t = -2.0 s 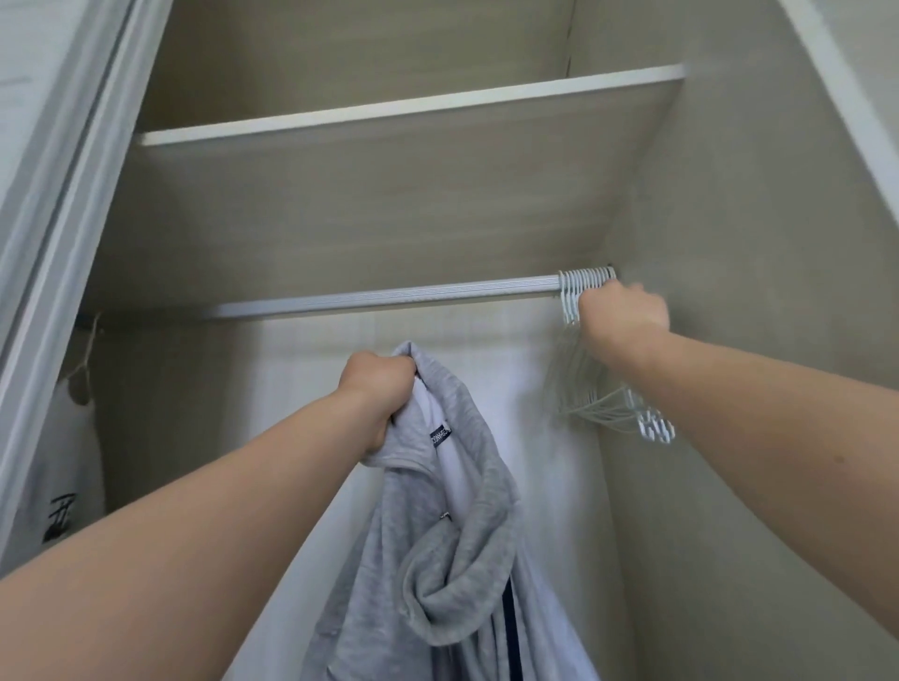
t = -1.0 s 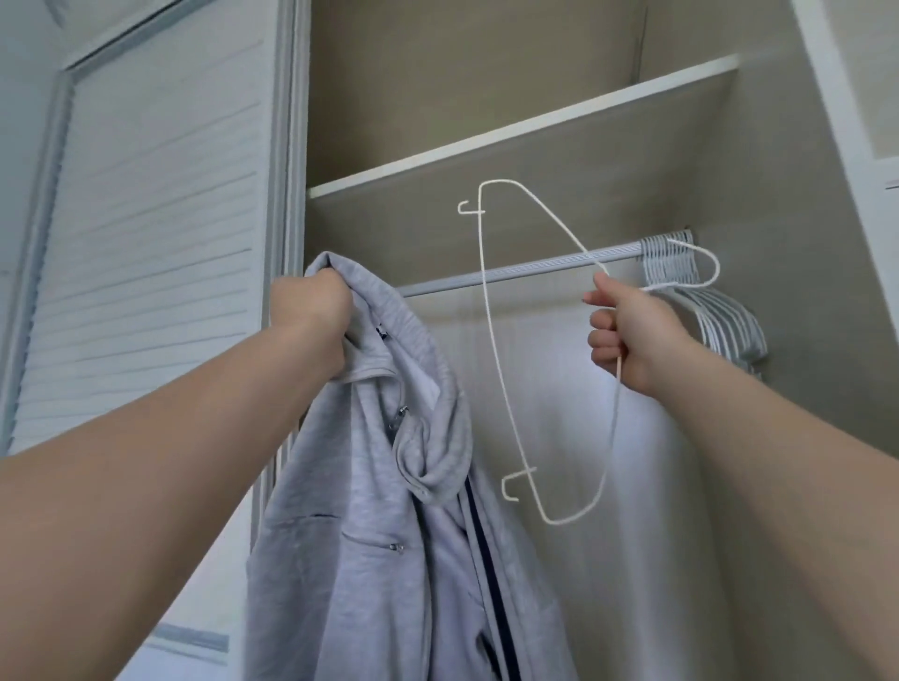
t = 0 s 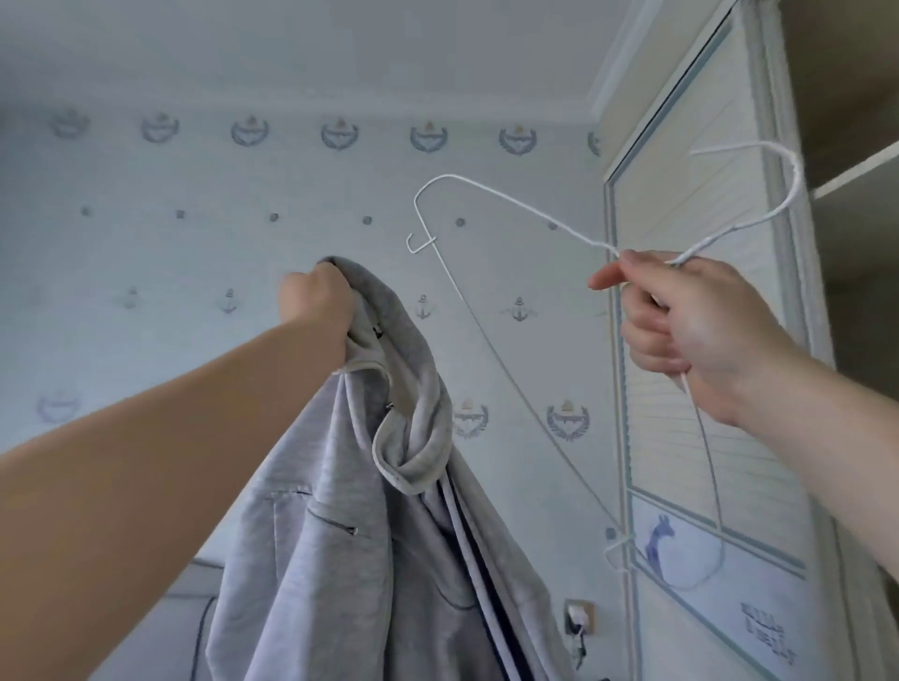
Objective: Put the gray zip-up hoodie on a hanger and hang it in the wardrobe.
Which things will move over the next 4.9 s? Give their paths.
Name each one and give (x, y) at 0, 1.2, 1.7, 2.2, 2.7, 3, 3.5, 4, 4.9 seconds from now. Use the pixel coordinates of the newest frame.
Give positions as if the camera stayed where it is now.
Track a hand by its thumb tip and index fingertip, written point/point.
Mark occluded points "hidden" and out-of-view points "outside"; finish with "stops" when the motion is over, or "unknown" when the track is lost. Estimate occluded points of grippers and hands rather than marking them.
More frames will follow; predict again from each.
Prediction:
left hand: (324, 277)/(337, 281) outside unknown

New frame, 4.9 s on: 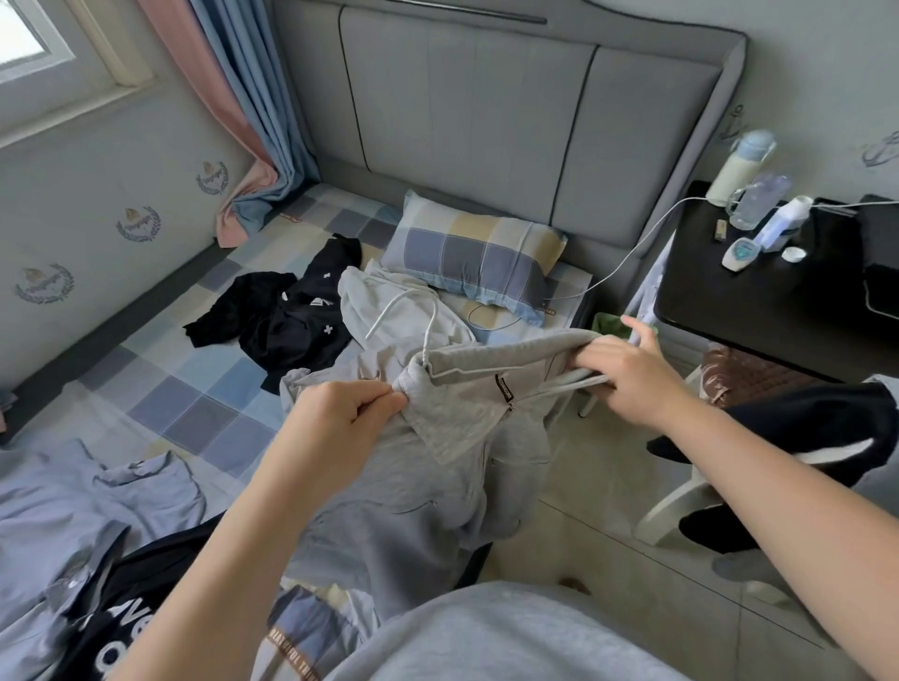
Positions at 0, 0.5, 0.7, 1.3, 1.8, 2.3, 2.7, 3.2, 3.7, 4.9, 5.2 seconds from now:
gray zip-up hoodie: (435, 470) (455, 463) (460, 461) (456, 470) (430, 473) (410, 484) (409, 477) (431, 485) (436, 490) (438, 499) (434, 493)
white wire hanger: (442, 358) (481, 328) (482, 331) (508, 372) (541, 356) (550, 375) (549, 371) (538, 389) (545, 395) (556, 400) (563, 400)
left hand: (397, 394)/(381, 427) (430, 378)/(422, 410) (425, 380)/(439, 383) (375, 349)/(389, 356) (369, 383)/(359, 343) (364, 402)/(310, 413) (363, 392)/(336, 378) (370, 422)/(361, 454) (410, 405)/(428, 409) (376, 433)/(374, 390) (335, 443)/(313, 447)
right hand: (604, 389)/(579, 376) (462, 367)/(483, 360) (465, 385)/(476, 364) (499, 375)/(520, 410) (519, 351)/(558, 394) (538, 366)/(570, 402) (535, 365)/(562, 406) (528, 380)/(563, 420) (545, 384)/(578, 427) (529, 398)/(551, 439) (542, 396)/(569, 438)

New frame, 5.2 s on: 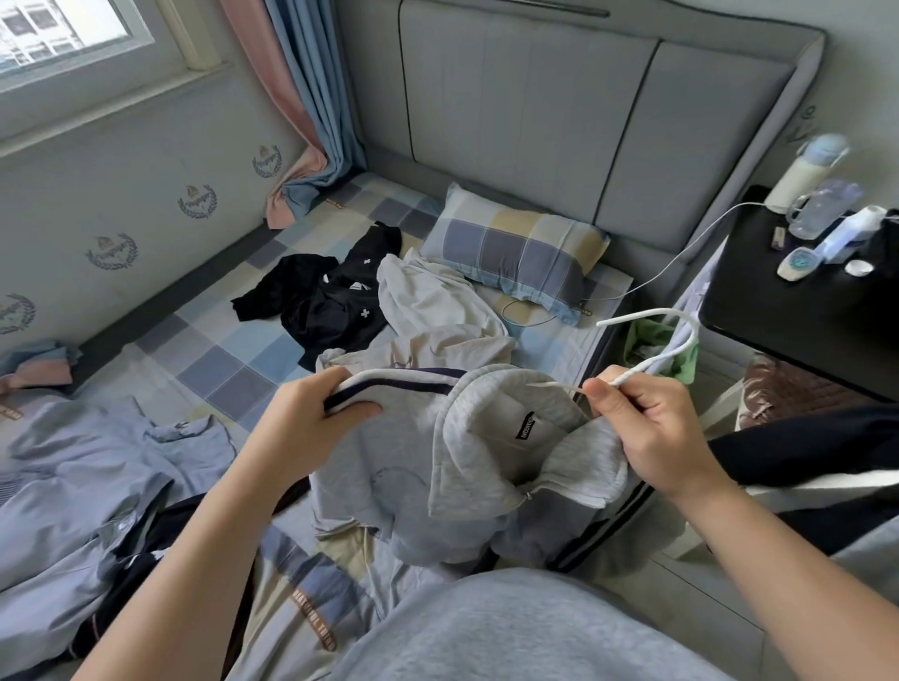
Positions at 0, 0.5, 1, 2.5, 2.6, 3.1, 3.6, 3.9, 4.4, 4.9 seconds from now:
gray zip-up hoodie: (471, 463) (463, 500) (471, 461) (477, 425) (478, 425) (471, 458) (723, 564) outside hidden hidden
white wire hanger: (607, 383) (537, 396) (482, 356) (396, 297) (399, 302) (502, 359) (796, 483) outside hidden hidden
left hand: (378, 409)/(358, 410) (499, 418)/(459, 423) (470, 370)/(428, 388) (380, 321)/(380, 351) (388, 326)/(378, 357) (476, 369)/(461, 380) (699, 411)/(674, 436) outside outside unknown
right hand: (586, 378)/(611, 421) (524, 386)/(560, 427) (554, 360)/(551, 336) (614, 321)/(602, 326) (608, 337)/(613, 328) (564, 383)/(559, 396) (868, 537)/(850, 575) outside unknown

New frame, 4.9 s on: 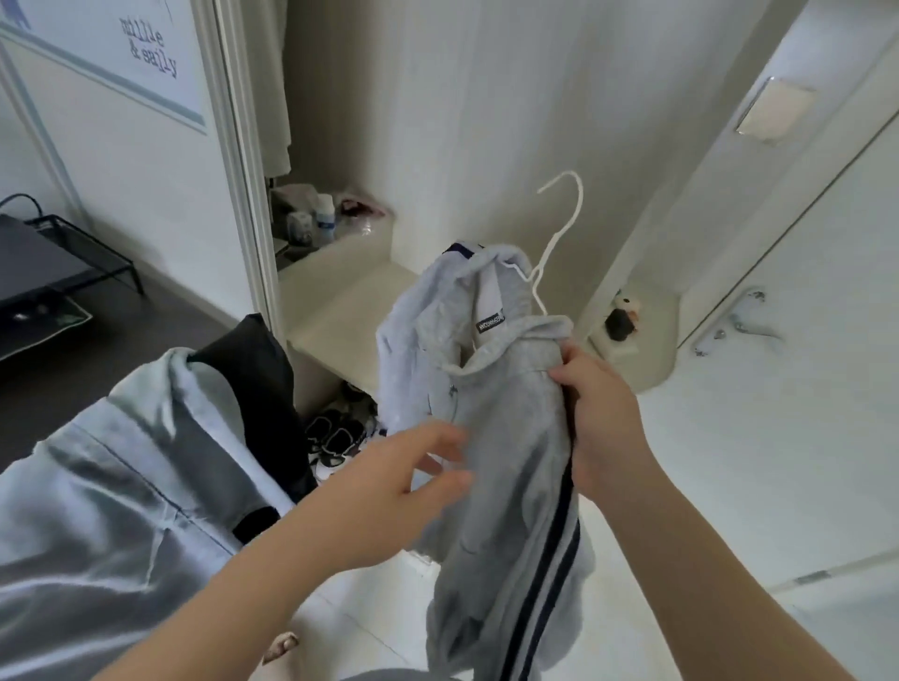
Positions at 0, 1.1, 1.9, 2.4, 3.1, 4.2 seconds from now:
gray zip-up hoodie: (492, 449) outside outside outside outside outside
white wire hanger: (537, 288) outside outside outside outside outside
left hand: (469, 469)/(478, 441) outside outside outside outside outside
right hand: (546, 379)/(520, 360) outside outside outside outside outside

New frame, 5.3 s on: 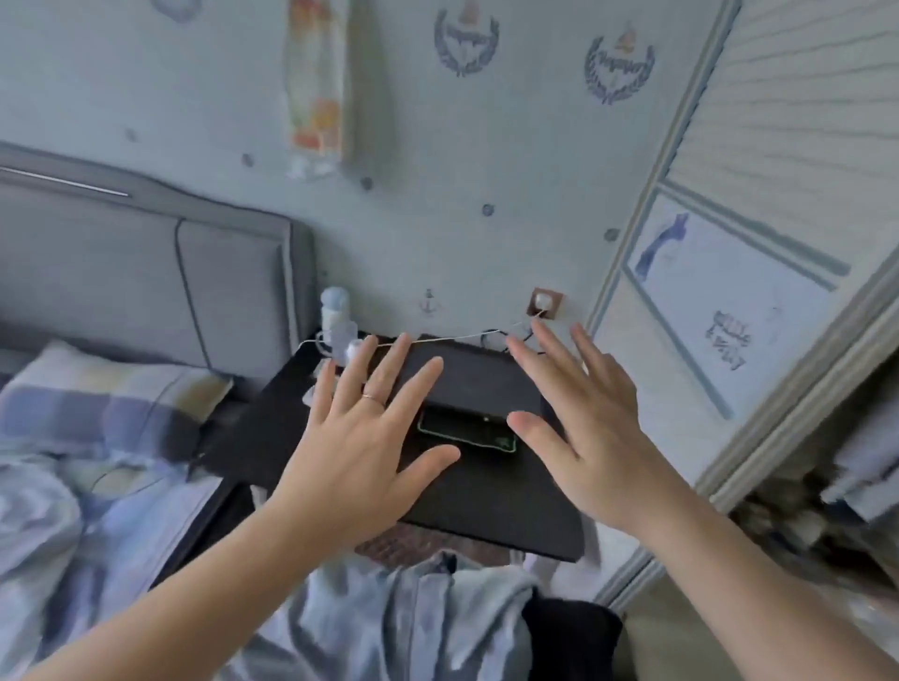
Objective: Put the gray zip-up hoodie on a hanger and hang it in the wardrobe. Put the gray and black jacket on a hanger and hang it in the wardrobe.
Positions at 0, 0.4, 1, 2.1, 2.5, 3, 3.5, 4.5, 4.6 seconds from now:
left hand: (457, 438)/(436, 358) outside outside unknown
right hand: (518, 408)/(512, 334) outside/(4, 589) outside outside outside unknown

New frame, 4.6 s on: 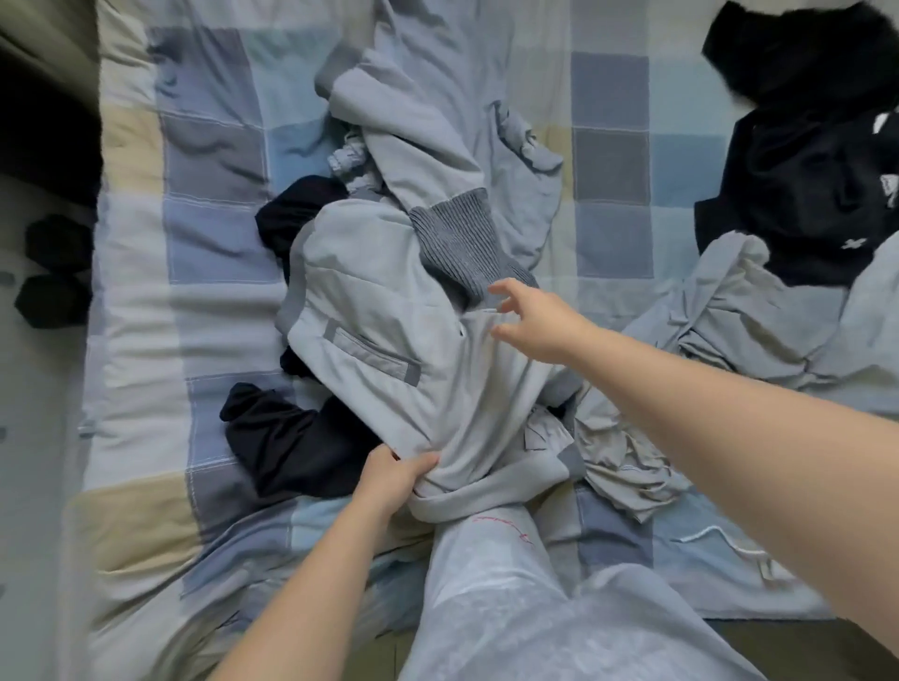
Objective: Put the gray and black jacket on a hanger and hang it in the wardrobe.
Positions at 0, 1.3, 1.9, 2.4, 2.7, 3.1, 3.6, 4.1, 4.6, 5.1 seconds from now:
gray and black jacket: (428, 323) (484, 354) outside outside outside outside outside hidden hidden hidden
left hand: (437, 453)/(421, 444) (418, 330)/(436, 329) outside outside unknown
right hand: (492, 326)/(487, 287) (538, 287)/(539, 298) outside unknown

